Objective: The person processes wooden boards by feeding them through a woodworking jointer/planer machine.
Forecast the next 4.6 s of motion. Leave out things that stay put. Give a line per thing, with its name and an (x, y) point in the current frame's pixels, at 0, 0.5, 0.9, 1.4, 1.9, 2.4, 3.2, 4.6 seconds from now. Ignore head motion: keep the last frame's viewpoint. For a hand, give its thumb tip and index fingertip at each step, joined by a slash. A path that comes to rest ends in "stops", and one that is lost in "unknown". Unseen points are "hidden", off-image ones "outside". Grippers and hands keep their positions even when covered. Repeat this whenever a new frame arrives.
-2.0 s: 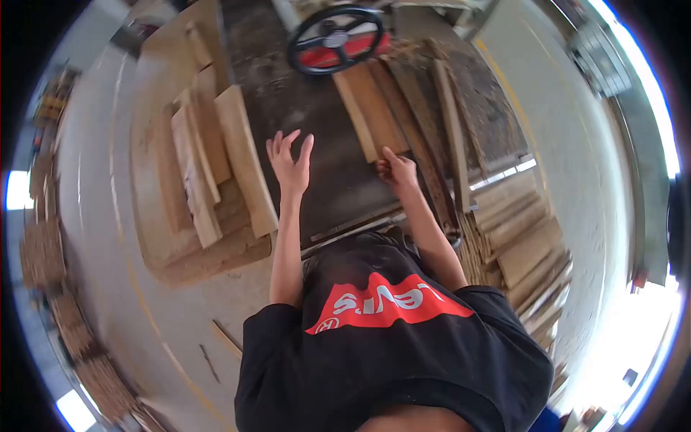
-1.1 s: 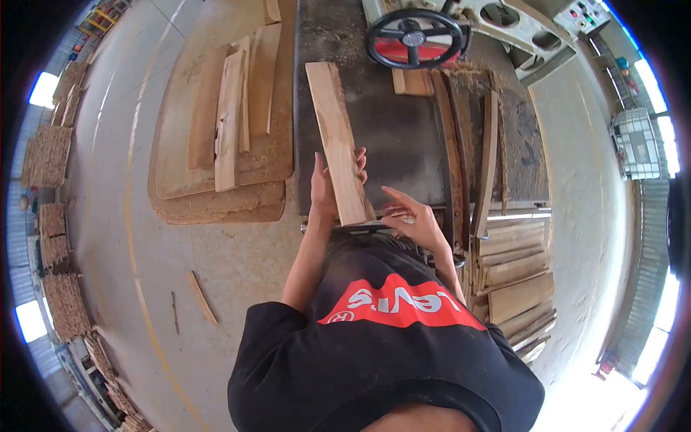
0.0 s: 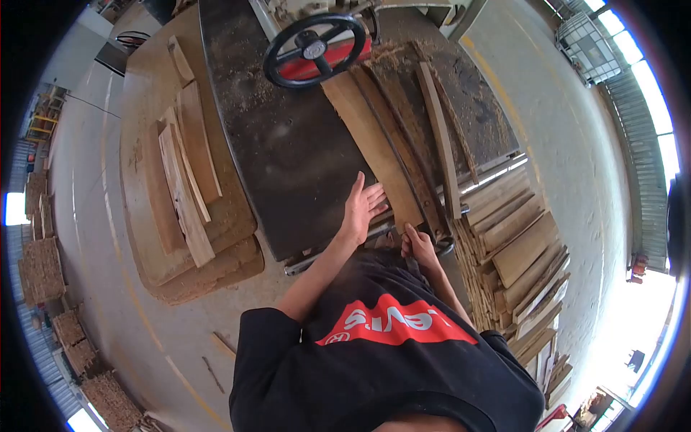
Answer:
light wooden board: (373, 146) (359, 116) (353, 101) (336, 108) hidden hidden hidden hidden
pale board with dark knot: (182, 197) (182, 197) (182, 197) (178, 185) (213, 193) (280, 192) (379, 147) (334, 90)
left hand: (355, 174)/(381, 185) (301, 138)/(293, 133) (199, 212)/(171, 218) (202, 217)/(186, 214) (237, 213)/(217, 201) (318, 208)/(308, 199) (406, 216)/(384, 177) (230, 190)/(196, 204)
right hand: (407, 224)/(404, 241) (382, 160)/(381, 174) (364, 127)/(363, 139) (505, 88)/(458, 57) (353, 306)/(305, 280) (404, 241)/(401, 214) (412, 225)/(400, 230) (353, 139)/(346, 147)

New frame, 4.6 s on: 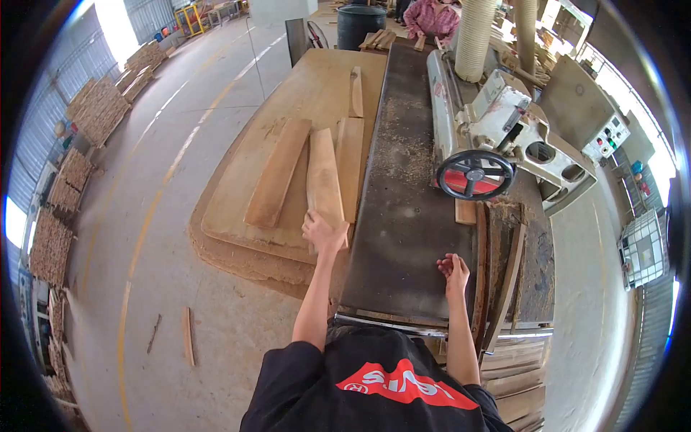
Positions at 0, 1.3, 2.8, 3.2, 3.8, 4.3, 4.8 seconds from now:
wide pale wooden board: (324, 184) (445, 280) (458, 277) (473, 297) (425, 272) (454, 270) (462, 273)
left hand: (346, 224)/(309, 210) (432, 358)/(421, 314) (429, 319)/(446, 291) (441, 301)/(483, 285) (419, 291)/(407, 255) (446, 309)/(423, 268) (432, 335)/(444, 291)
right hand: (455, 253)/(447, 256) (437, 351)/(428, 352) (450, 342)/(443, 339) (474, 365)/(477, 358) (472, 332)/(469, 322) (435, 321)/(457, 301) (445, 312)/(465, 296)

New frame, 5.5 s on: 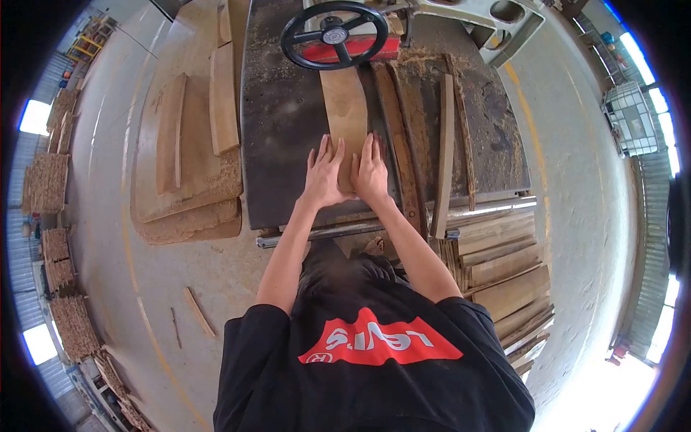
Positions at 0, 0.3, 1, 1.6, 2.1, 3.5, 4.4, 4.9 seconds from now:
wide pale wooden board: (345, 121) (345, 114) (330, 88) (318, 73) hidden hidden hidden hidden
tan wooden board: (223, 99) (223, 99) (223, 99) (223, 99) (235, 156) (355, 126) (342, 88) (302, 79)
reddish-brown wooden board: (170, 133) (170, 133) (170, 133) (170, 133) (170, 133) (170, 133) (170, 129) (206, 176)
left hand: (354, 197)/(339, 139) (351, 196)/(339, 141) (299, 111)/(281, 93) (231, 128)/(219, 133) (228, 185)/(257, 162) (381, 207)/(362, 168) (177, 164)/(156, 164) (189, 208)/(208, 187)
right hand: (356, 155)/(373, 133) (356, 157)/(372, 135) (346, 92)/(353, 78) (317, 149)/(325, 129) (283, 218)/(272, 178) (374, 216)/(364, 229) (360, 111)/(352, 124) (257, 218)/(258, 187)

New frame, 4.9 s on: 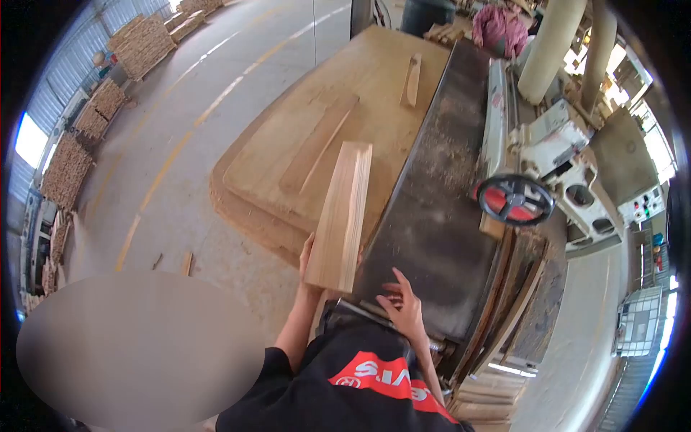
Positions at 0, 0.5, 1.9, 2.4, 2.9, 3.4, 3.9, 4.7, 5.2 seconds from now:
reddish-brown wooden board: (341, 216) (402, 241) (487, 260) (487, 241) (492, 226) hidden hidden hidden hidden
pale board with dark mark: hidden hidden (476, 86) (476, 86) (425, 163) (443, 255) (448, 280) (480, 295) (485, 296)
left hand: (313, 235)/(341, 230) (404, 276)/(409, 274) (468, 273)/(470, 270) (408, 182)/(400, 155) (414, 210)/(395, 185) (395, 261)/(423, 272) (421, 282)/(440, 288) (426, 352)/(446, 310) (432, 349)/(452, 308)
right hand: (380, 298)/(395, 272) (399, 320)/(426, 292) (468, 301)/(459, 310) (485, 263)/(477, 273) (465, 276)/(457, 277) (417, 329)/(436, 304) (412, 355)/(444, 332) (436, 350)/(438, 361) (486, 358)/(495, 360)

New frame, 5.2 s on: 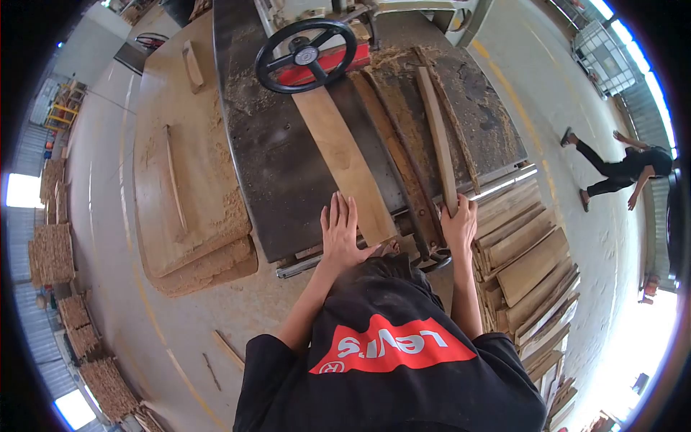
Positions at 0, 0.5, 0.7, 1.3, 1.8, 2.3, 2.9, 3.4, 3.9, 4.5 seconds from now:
brown wooden board: (167, 181) (167, 181) (167, 181) (167, 181) (167, 181) (166, 176) (234, 191) (284, 197) (291, 190) (293, 194)
pale board with dark mark: (345, 164) (348, 165) (344, 163) (340, 148) (332, 120) (314, 105) hidden hidden hidden hidden
long narrow wooden strip: (438, 138) (378, 155) (368, 152) (371, 150) (371, 143) stops
left hand: (378, 244)/(350, 196) (373, 245)/(349, 197) (376, 244)/(349, 197) (370, 229)/(348, 180) (344, 166)/(319, 116) (188, 204)/(162, 202) (249, 230)/(248, 213) (278, 246)/(299, 225) (297, 234)/(319, 219) (293, 240)/(320, 227)
right hand: (447, 203)/(460, 197) (410, 220)/(419, 204) (399, 221)/(408, 201) (376, 218)/(382, 189) (384, 212)/(387, 187) (371, 215)/(377, 188) (380, 219)/(366, 187) (390, 212)/(374, 186) (392, 213)/(376, 189) (395, 222)/(379, 190)

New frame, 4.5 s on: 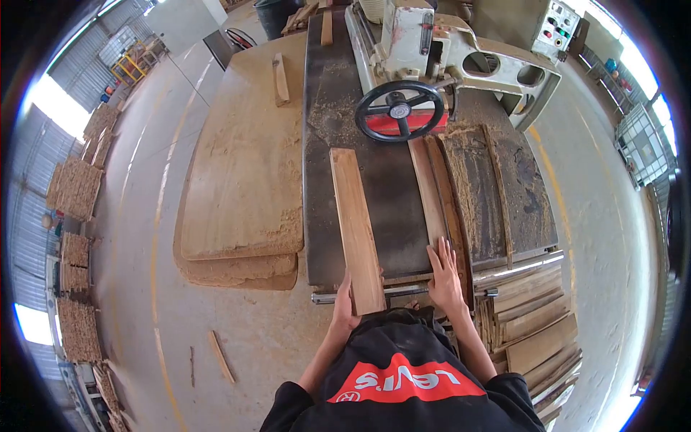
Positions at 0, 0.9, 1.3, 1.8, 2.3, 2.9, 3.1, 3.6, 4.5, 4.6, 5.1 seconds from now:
brown wooden board: (356, 229) (368, 225) (399, 229) (419, 212) (416, 198) (408, 173) (404, 166) (399, 154) hidden hidden hidden
long narrow wooden strip: (430, 200) (440, 241) (481, 224) stops
narrow tan wooden board: (326, 28) (326, 28) (326, 28) (326, 28) (326, 28) (326, 28) (326, 28) (297, 84) (304, 210) (312, 217) (410, 209)
left hand: (345, 270)/(371, 265) (397, 297)/(352, 254) (417, 306)/(380, 261) (431, 296)/(410, 244) (420, 277)/(406, 226) (416, 230)/(399, 179) (415, 216)/(396, 165) (315, 126)/(295, 117) (319, 232)/(343, 214) (330, 238)/(354, 221) (426, 284)/(414, 260)
right hand: (437, 278)/(432, 247) (454, 289)/(455, 271) (477, 283)/(494, 265) (423, 266)/(432, 243) (421, 241)/(429, 220) (416, 193)/(420, 177) (414, 178)/(416, 164) (408, 206)/(416, 185) (369, 278)/(366, 247) (377, 278)/(378, 254) (423, 298)/(416, 300)

